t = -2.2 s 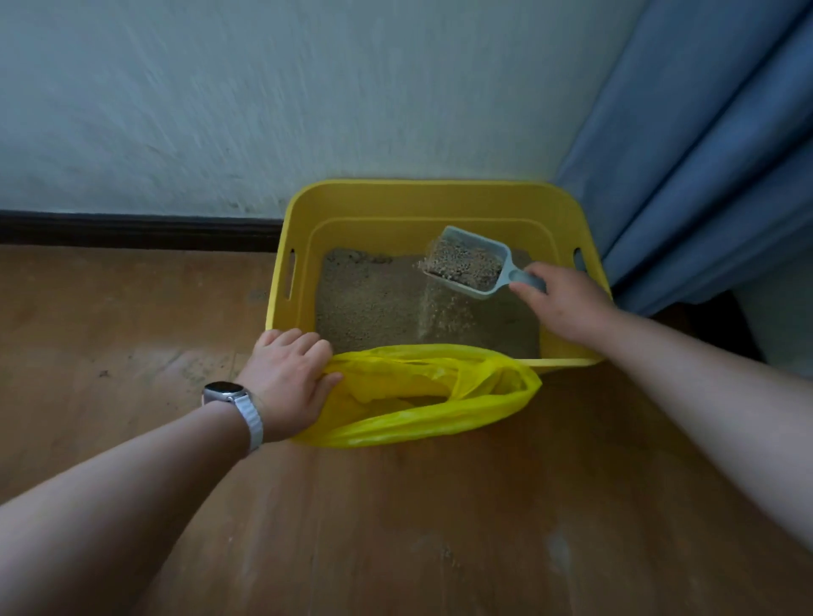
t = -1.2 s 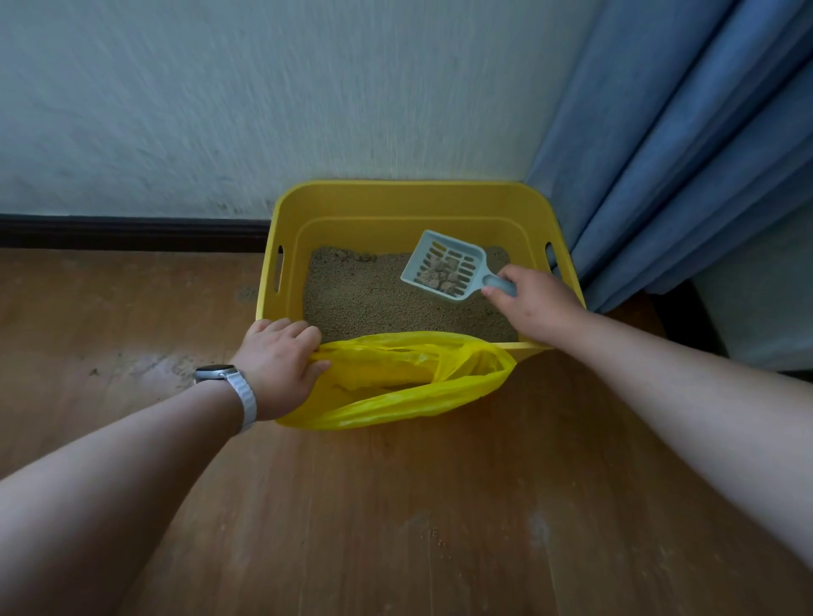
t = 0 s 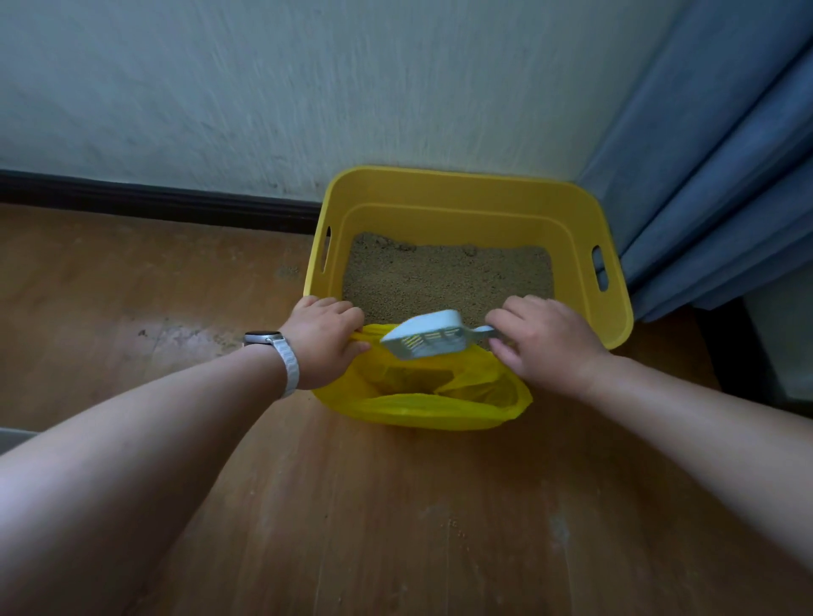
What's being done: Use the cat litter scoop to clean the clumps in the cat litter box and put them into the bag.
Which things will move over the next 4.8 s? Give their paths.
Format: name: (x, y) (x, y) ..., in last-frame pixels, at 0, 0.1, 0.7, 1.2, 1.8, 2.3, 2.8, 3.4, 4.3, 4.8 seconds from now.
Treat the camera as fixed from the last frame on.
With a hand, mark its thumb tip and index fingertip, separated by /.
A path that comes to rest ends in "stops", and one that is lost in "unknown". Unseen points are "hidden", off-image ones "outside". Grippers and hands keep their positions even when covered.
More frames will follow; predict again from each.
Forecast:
light blue litter scoop: (434, 335) (441, 330) (509, 270) (504, 258) (426, 255) (408, 250) (401, 251) (389, 243) (482, 265) (433, 353)
left hand: (371, 338)/(360, 328) (372, 337)/(361, 328) (369, 340)/(356, 333) (370, 342)/(351, 337) (368, 347)/(348, 340) (369, 345)/(346, 341) (368, 345)/(347, 338) (368, 343)/(347, 338) (370, 340)/(355, 332) (372, 338)/(358, 328)
right hand: (493, 340)/(495, 331) (490, 334)/(489, 323) (543, 273)/(548, 272) (529, 248)/(551, 255) (440, 249)/(455, 259) (417, 245)/(433, 256) (416, 252)/(424, 262) (424, 249)/(424, 259) (521, 287)/(522, 299) (504, 361)/(498, 350)

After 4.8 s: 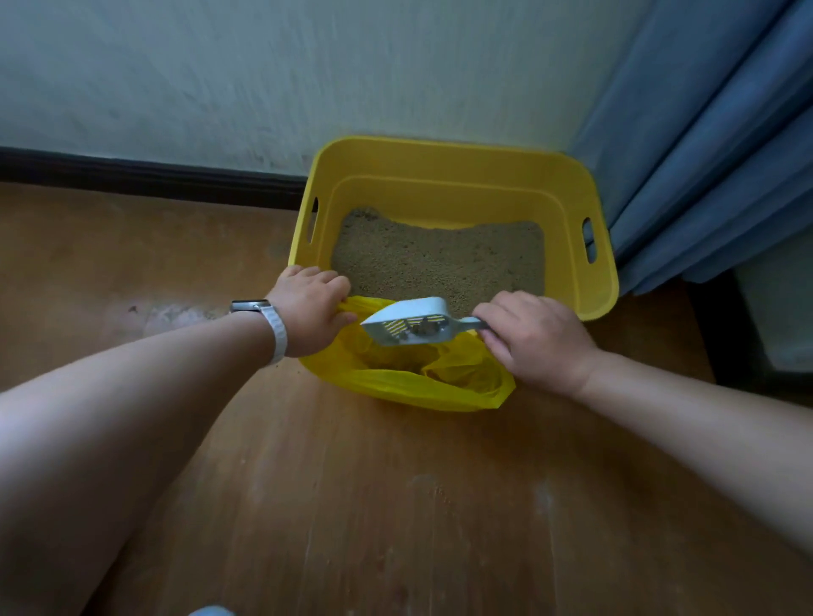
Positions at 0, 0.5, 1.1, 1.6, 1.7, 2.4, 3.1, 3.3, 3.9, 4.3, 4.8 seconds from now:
light blue litter scoop: (417, 323) (412, 317) (412, 323) (440, 257) (452, 251) (414, 229) (396, 223) (395, 221) (389, 214) (377, 225) (377, 213)
left hand: (357, 309)/(343, 299) (357, 308)/(343, 303) (358, 309)/(344, 301) (358, 310)/(345, 303) (358, 310)/(343, 303) (354, 316)/(334, 308) stops
right hand: (486, 329)/(482, 319) (481, 318)/(477, 311) (480, 320)/(475, 311) (486, 271)/(486, 270) (492, 260)/(496, 265) (430, 227)/(443, 238) (407, 219)/(415, 231) (407, 216)/(420, 229) (410, 212)/(422, 224) (403, 228)/(402, 233) (410, 222)/(405, 223)

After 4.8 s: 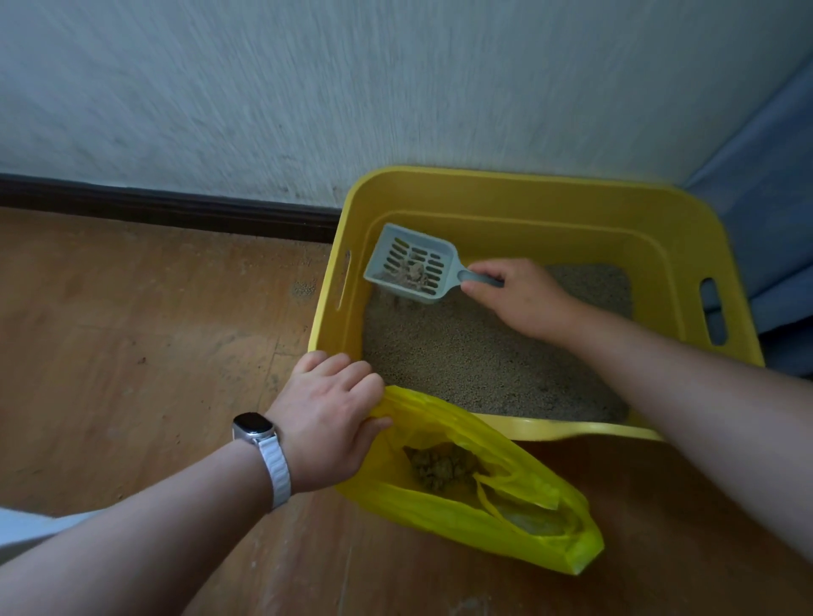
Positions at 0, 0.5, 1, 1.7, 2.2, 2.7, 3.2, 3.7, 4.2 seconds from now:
light blue litter scoop: (422, 265) (503, 278) (525, 391) (466, 441) (533, 357) (596, 283) (614, 291) (602, 340) (569, 368)
left hand: (390, 418)/(363, 408) (391, 417)/(372, 406) (394, 413)/(378, 399) (396, 410)/(378, 397) (398, 413)/(379, 404) (393, 420)/(367, 404) (392, 418)/(364, 406) stops
right hand: (464, 281)/(456, 277) (556, 312)/(546, 312) (610, 430)/(592, 403) (575, 465)/(557, 440) (608, 383)/(591, 353) (640, 254)/(645, 255) (640, 275)/(662, 264) (628, 324)/(625, 319) (591, 364)/(598, 366)

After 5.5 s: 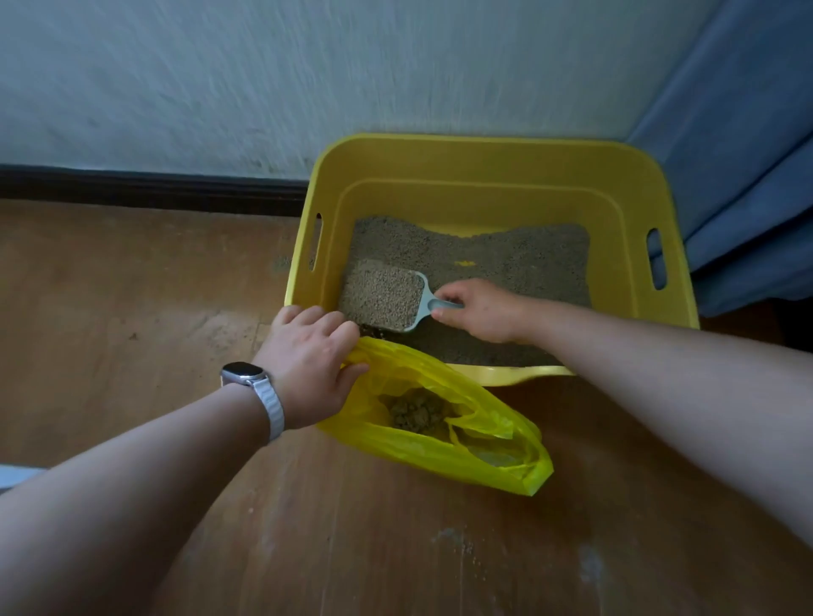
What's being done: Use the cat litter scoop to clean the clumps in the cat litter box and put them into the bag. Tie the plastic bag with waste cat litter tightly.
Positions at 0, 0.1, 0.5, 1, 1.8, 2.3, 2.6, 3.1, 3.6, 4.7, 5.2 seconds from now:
light blue litter scoop: (394, 298) (404, 279) (480, 253) (497, 246) (515, 245) (453, 352) (431, 364) (464, 339) (468, 290) (461, 312) (461, 312)
yellow plastic bag: (432, 417) (432, 415) (435, 415) (432, 413) (430, 414) (428, 426) (426, 426) (427, 428) (426, 422) (405, 416) (407, 408)
left hand: (365, 366)/(343, 354) (364, 366)/(343, 354) (369, 364)/(344, 353) (367, 365)/(340, 354) (360, 367)/(341, 355) (370, 361)/(352, 343) (368, 359)/(356, 338) (371, 361)/(356, 342) (371, 360)/(357, 341) (334, 365)/(317, 314) (312, 360)/(291, 371)
right hand: (431, 309)/(433, 315) (444, 296)/(445, 304) (519, 280)/(514, 291) (537, 277)/(528, 287) (559, 287)/(552, 297) (520, 401)/(508, 370) (507, 411)/(490, 384) (510, 396)/(509, 368) (499, 316)/(514, 325) (470, 451)/(461, 433) (505, 419)/(494, 416)

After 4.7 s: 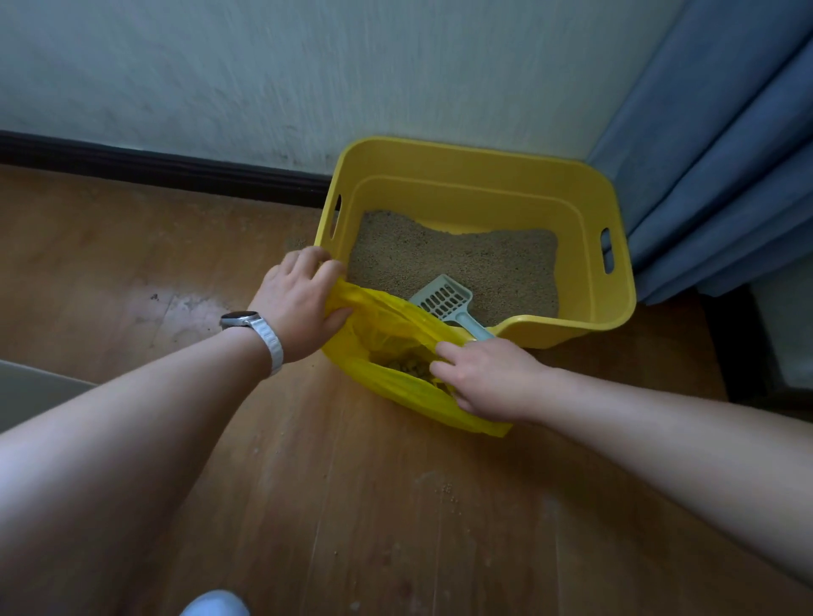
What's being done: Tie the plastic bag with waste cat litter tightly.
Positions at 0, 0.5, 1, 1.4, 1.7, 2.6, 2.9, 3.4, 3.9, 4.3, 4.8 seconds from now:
yellow plastic bag: (404, 357) (406, 350) (421, 358) (464, 307) (492, 308) (500, 338) (504, 339) (510, 330) (527, 370) (547, 365) (503, 379)
left hand: (349, 311)/(338, 269) (331, 305)/(313, 313) (318, 273)/(322, 265) (398, 230)/(424, 211) (473, 252)/(496, 228) (500, 272)/(511, 263) (499, 273)/(499, 290) (509, 268)/(510, 278) (535, 311)/(511, 296) (548, 303)/(508, 302) (509, 293)/(515, 289)
right hand: (456, 388)/(449, 375) (485, 364)/(476, 364) (493, 307)/(497, 316) (543, 248)/(545, 263) (538, 252)/(540, 266) (508, 280)/(489, 264) (513, 272)/(492, 251) (529, 244)/(521, 241) (510, 286)/(500, 296) (519, 321)/(508, 358) (514, 301)/(495, 345)

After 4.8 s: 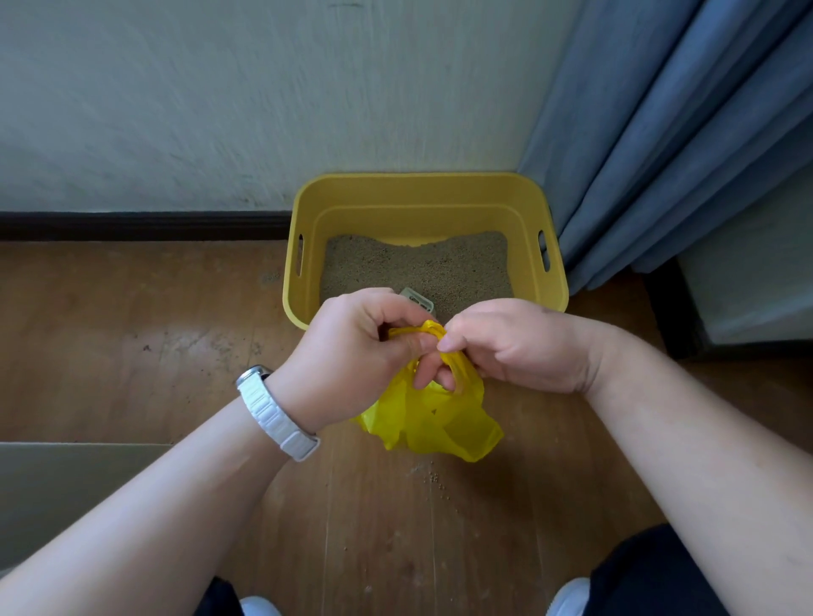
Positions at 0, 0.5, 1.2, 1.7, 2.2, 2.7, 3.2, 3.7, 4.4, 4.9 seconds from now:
yellow plastic bag: (432, 406) (437, 387) (394, 375) (417, 362) (422, 314) (408, 316) (433, 358) (420, 321) (491, 246) hidden
left hand: (432, 337)/(435, 334) (424, 334)/(428, 342) (408, 309)/(410, 324) (398, 310)/(405, 321) (286, 283)/(292, 293) (354, 262)/(355, 273) (436, 307)/(426, 288) (420, 262)/(428, 260) outside unknown
right hand: (434, 345)/(421, 383) (432, 347)/(444, 371) (415, 317)/(416, 336) (440, 308)/(440, 321) (544, 285)/(544, 303) (473, 264)/(478, 281) (429, 267)/(432, 279) (473, 249)/(468, 266) (472, 259)/(434, 285) unknown

